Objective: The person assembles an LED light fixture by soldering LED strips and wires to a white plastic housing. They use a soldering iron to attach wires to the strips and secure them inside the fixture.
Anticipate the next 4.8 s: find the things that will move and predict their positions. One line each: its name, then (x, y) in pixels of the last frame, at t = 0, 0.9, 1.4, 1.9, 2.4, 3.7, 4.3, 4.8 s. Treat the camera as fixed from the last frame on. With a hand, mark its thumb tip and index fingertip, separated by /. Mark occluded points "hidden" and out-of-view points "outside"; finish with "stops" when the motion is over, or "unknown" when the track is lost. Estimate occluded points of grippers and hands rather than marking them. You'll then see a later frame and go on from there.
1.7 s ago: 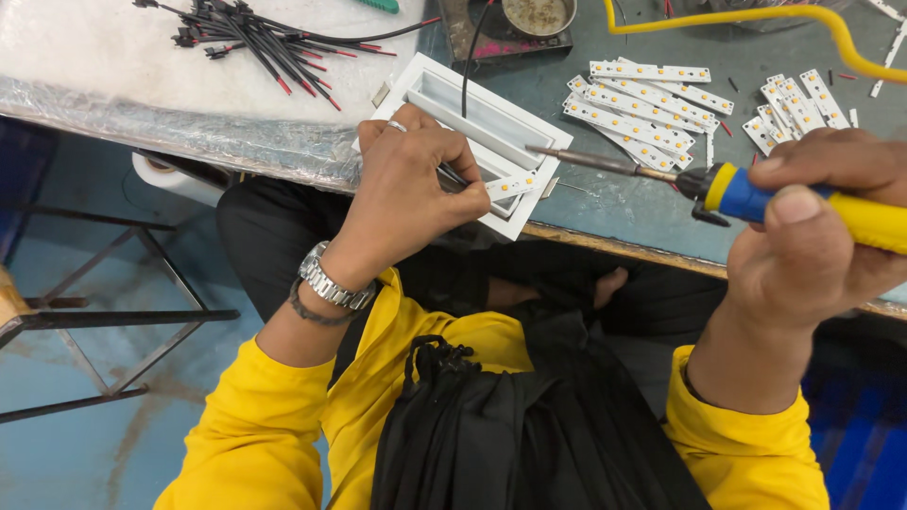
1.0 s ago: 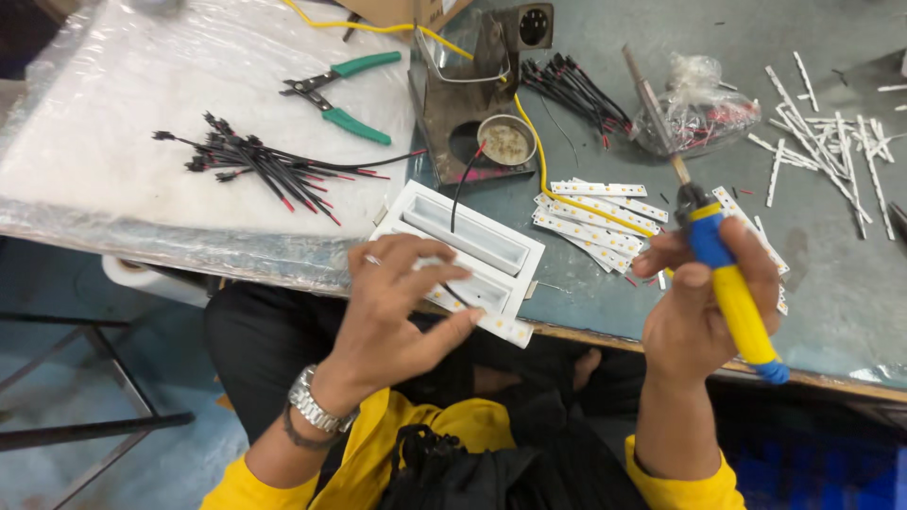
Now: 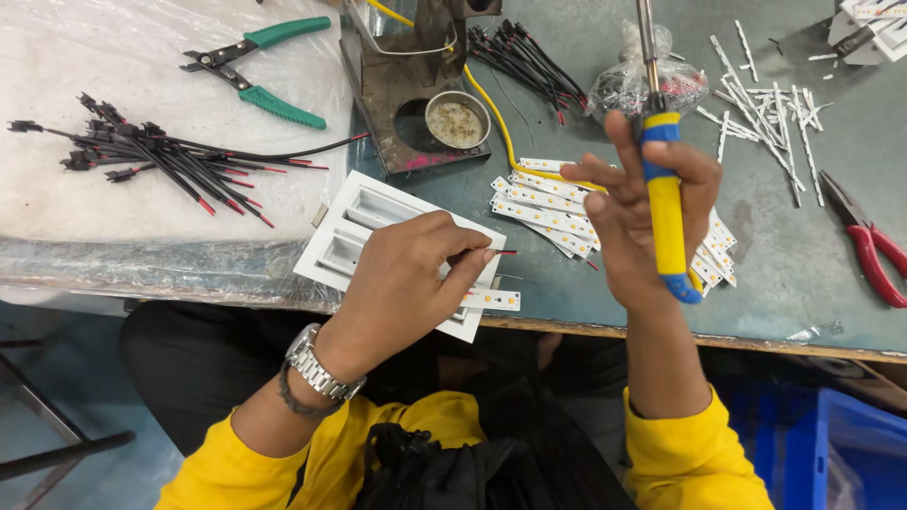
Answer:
yellow and blue soldering iron: (660, 149) (503, 60) (574, 49) (563, 160) (546, 201) (540, 210) (553, 209) (552, 195)
round metal flux tin: (458, 120) (456, 117) (491, 109) (488, 186) (472, 199) stops
black wire with red tip: (475, 255) (439, 214) (431, 212) (404, 231) (397, 239) (393, 230) stops
left hand: (482, 253)/(478, 243) (447, 216)/(472, 177) (452, 216)/(450, 182) (428, 229)/(423, 239) (427, 232)/(413, 241) (419, 225)/(407, 238) (415, 222)/(405, 234) (415, 221)/(406, 225)
right hand: (588, 194)/(646, 158) (454, 153)/(485, 65) (487, 157)/(553, 51) (482, 230)/(540, 182) (472, 243)/(514, 220) (473, 248)/(508, 234) (478, 249)/(519, 227) (471, 252)/(527, 218)

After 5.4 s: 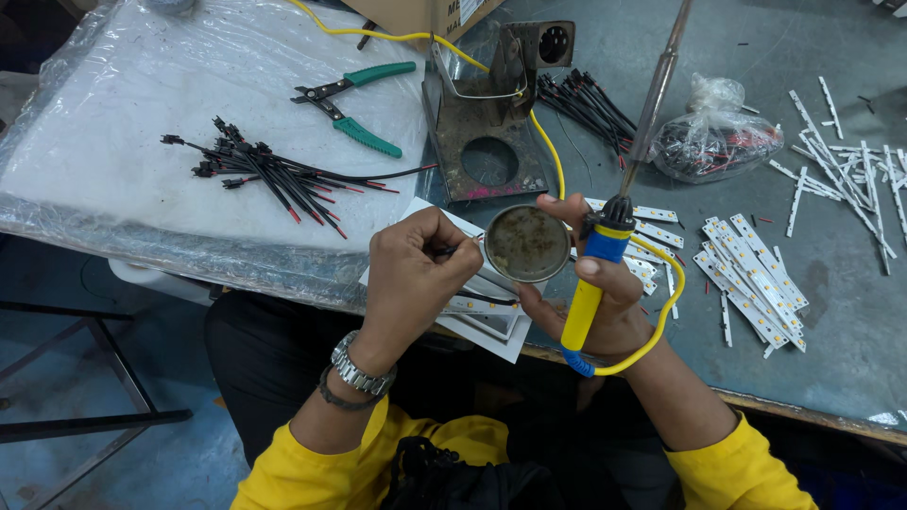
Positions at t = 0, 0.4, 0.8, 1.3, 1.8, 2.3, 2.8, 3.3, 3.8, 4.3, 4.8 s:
yellow and blue soldering iron: (607, 241) (608, 238) (609, 123) (648, 121) (698, 180) (672, 166) (683, 169) (596, 209) (612, 178) (667, 175) (655, 191)
round metal flux tin: (527, 242) (528, 241) (534, 174) (511, 161) stops
white LED strip with black lead: (482, 306) (482, 306) (482, 306) (482, 306) (497, 322) (494, 346) (497, 349) (489, 368) stops
white LED strip: hidden hidden hidden hidden hidden hidden hidden (526, 246) (519, 214) (515, 266) (516, 266)
black wire with red tip: (446, 251) (447, 250) (456, 235) (470, 227) (440, 257) (452, 247) (472, 217) (461, 241) (489, 229) (519, 238) (500, 240)
left hand: (472, 246)/(461, 255) (473, 244)/(464, 253) (475, 235)/(476, 223) (474, 236)/(472, 221) (464, 258)/(474, 242) (471, 250)/(470, 235) (482, 220)/(490, 201) (455, 220)/(461, 208) (507, 242)/(510, 230) (534, 241)/(535, 241) (526, 235)/(532, 228)
right hand: (516, 287)/(577, 261) (518, 283)/(578, 255) (525, 208)/(587, 124) (571, 201)/(626, 131) (654, 229)/(681, 188) (642, 222)/(651, 174) (625, 231)/(661, 186) (550, 271)/(579, 228) (526, 239)/(597, 179) (585, 226)/(658, 178) (575, 257)/(647, 203)

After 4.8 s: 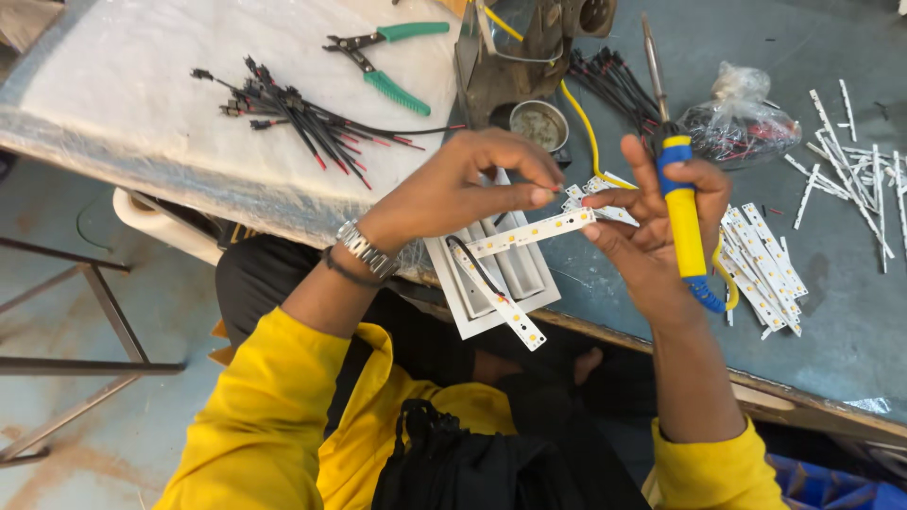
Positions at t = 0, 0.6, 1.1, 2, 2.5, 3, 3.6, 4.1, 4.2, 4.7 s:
yellow and blue soldering iron: (676, 167) (675, 217) (635, 229) (632, 214) (630, 217) (662, 230) (767, 320) (694, 318) (689, 316) (676, 308)
white LED strip: (531, 232) (536, 245) (510, 255) stops
black wire with red tip: (522, 201) (483, 201) (489, 222) (490, 216) stops
left hand: (548, 197)/(554, 192) (499, 207)/(501, 200) (491, 257)/(491, 248) (490, 276)/(490, 258) (487, 278)/(485, 262) (486, 276)/(479, 261) (482, 273)/(471, 264) (483, 269)/(469, 265) stops
right hand: (590, 228)/(667, 178) (590, 255)/(666, 217) (555, 272)/(623, 235) (554, 260)/(619, 216) (550, 262)/(615, 219) (599, 257)/(653, 229) (829, 363)/(783, 326) (692, 313)/(695, 298) (677, 307)/(672, 290) (652, 297)/(648, 280)

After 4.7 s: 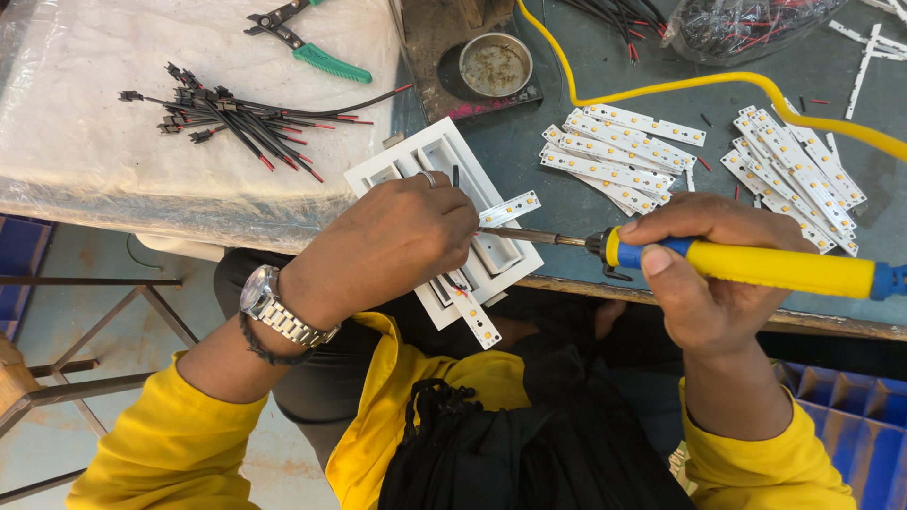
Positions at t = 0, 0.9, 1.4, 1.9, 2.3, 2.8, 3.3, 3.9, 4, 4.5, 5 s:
yellow and blue soldering iron: (680, 255) (765, 255) (769, 282) (753, 275) (753, 266) (731, 252) (676, 257) (681, 248) (682, 249) (683, 255) (668, 253)
left hand: (457, 237)/(446, 238) (457, 244)/(444, 239) (456, 254)/(447, 240) (455, 251)/(444, 240) (452, 253)/(447, 240) (458, 245)/(447, 236) (457, 244)/(452, 233) (453, 244)/(452, 232) (453, 246)/(452, 232) (438, 254)/(447, 238) (436, 258)/(446, 240)
right hand: (647, 247)/(645, 225) (789, 254)/(811, 228) (761, 282)/(756, 262) (743, 272)/(726, 258) (762, 259)/(749, 249) (754, 246)/(750, 227) (646, 248)/(637, 227) (646, 241)/(639, 221) (647, 238)/(641, 217) (658, 243)/(666, 229) (644, 247)/(660, 254)

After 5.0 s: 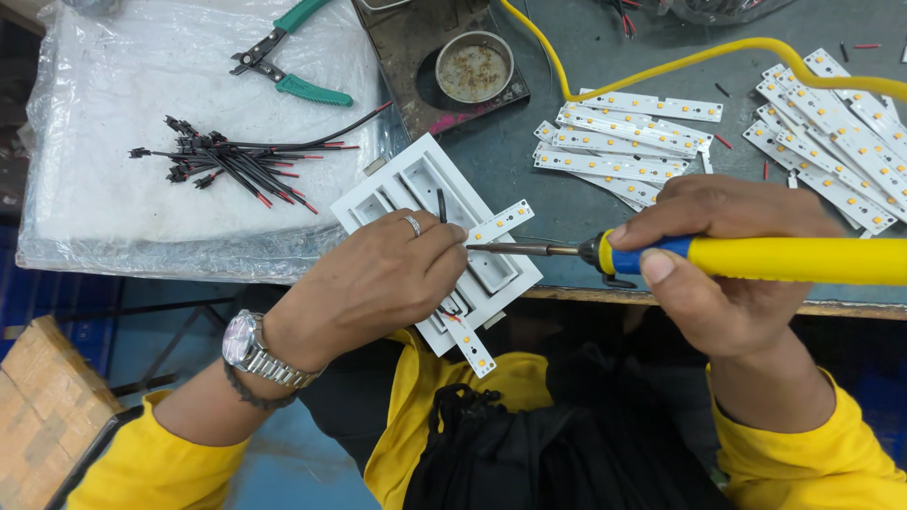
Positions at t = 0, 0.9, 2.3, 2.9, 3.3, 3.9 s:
yellow and blue soldering iron: (677, 256) (670, 259) (668, 256) (656, 251) (740, 216) (607, 194)
right hand: (647, 253)/(670, 256) (628, 251)/(628, 241) (625, 250)/(630, 246) (609, 244)/(601, 231) (742, 204)/(716, 185) (579, 231)/(584, 183)

